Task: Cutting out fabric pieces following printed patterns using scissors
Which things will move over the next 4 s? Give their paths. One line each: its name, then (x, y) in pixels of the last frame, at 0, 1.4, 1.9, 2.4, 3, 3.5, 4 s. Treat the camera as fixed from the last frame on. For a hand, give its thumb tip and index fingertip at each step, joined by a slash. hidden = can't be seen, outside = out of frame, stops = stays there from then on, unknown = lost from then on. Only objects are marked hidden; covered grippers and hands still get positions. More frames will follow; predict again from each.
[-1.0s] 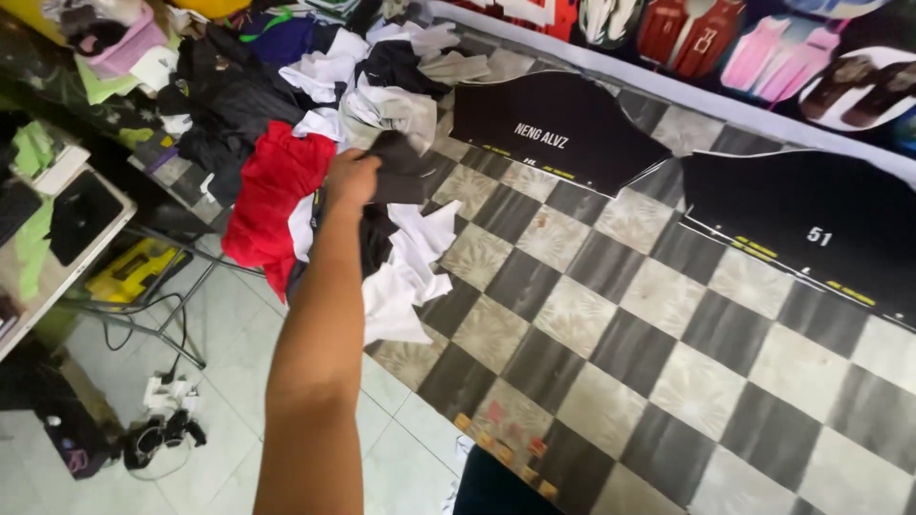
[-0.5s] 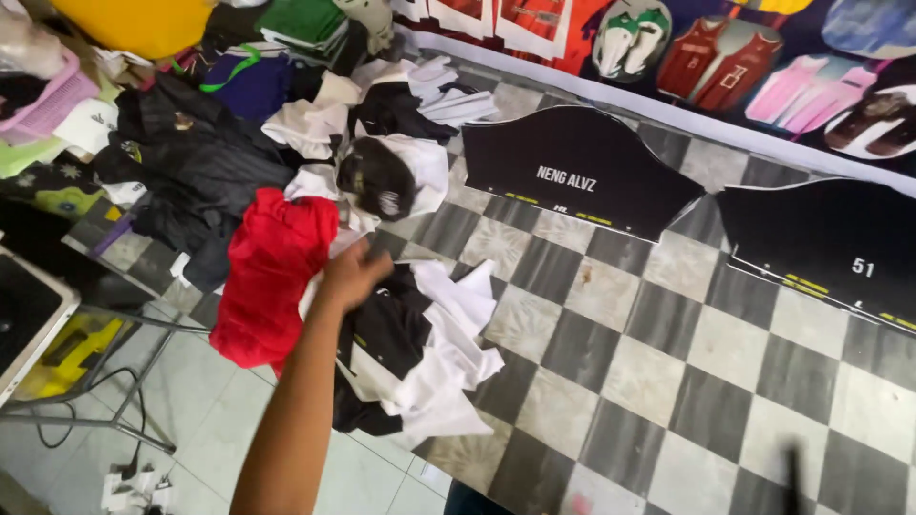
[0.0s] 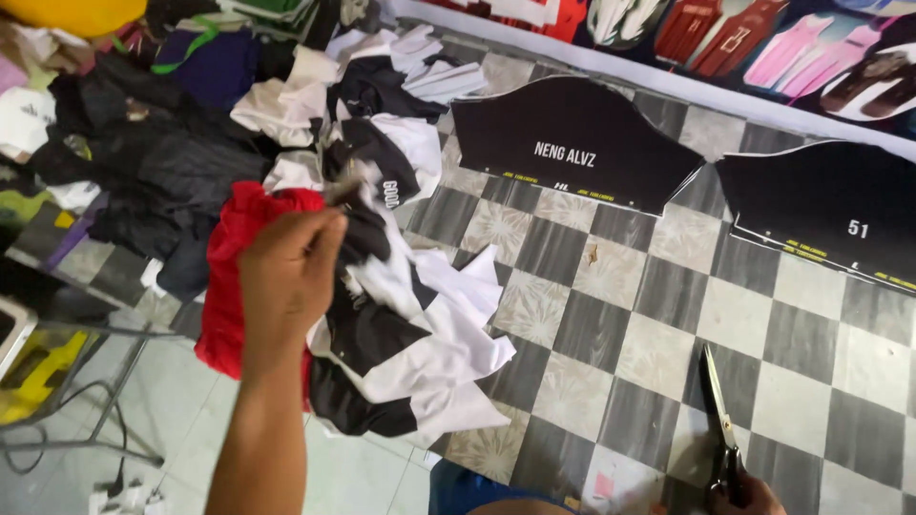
black-handled scissors: (726, 436) (896, 498) outside stops
white fabric with black LLAMERA sleeve print: (375, 250) (567, 317) outside outside (835, 358) (753, 343) (757, 388)
left hand: (338, 222)/(339, 216) (566, 273)/(567, 277) (764, 475)/(786, 462) (675, 361)/(681, 340) (623, 342)/(641, 321) (568, 338)/(566, 327) (570, 351)/(558, 349)
right hand: (715, 494)/(728, 479) (838, 500)/outside outside outside outside (842, 471)/(839, 457) outside/(856, 514)

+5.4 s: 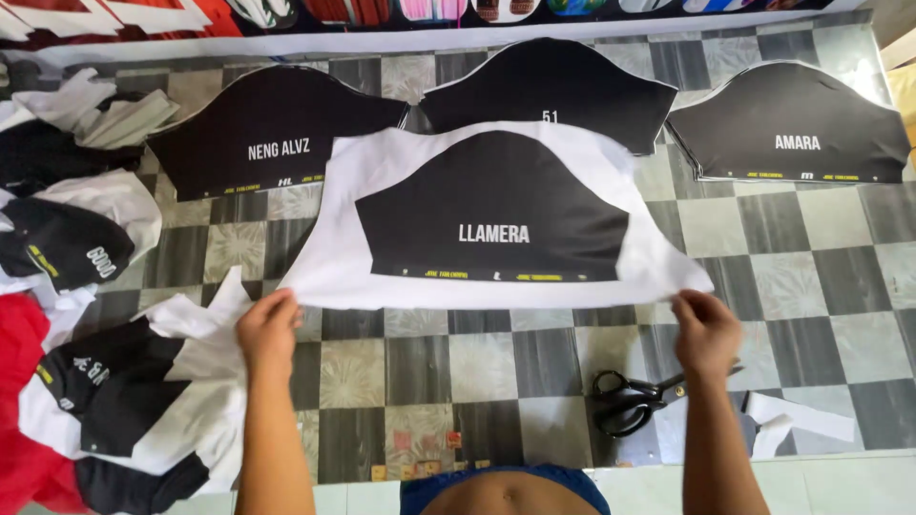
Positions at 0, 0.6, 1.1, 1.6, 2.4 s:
black-handled scissors: (648, 396) (648, 396) hidden hidden (371, 421)
white fabric with black LLAMERA sleeve print: (494, 217) (475, 231) (460, 230) stops
left hand: (294, 299)/(290, 290) (325, 335)/(317, 324) (311, 352)/(288, 329) (193, 357)/(167, 334) (322, 348)/(315, 316)
right hand: (676, 300)/(679, 294) (651, 307)/(656, 295) unknown

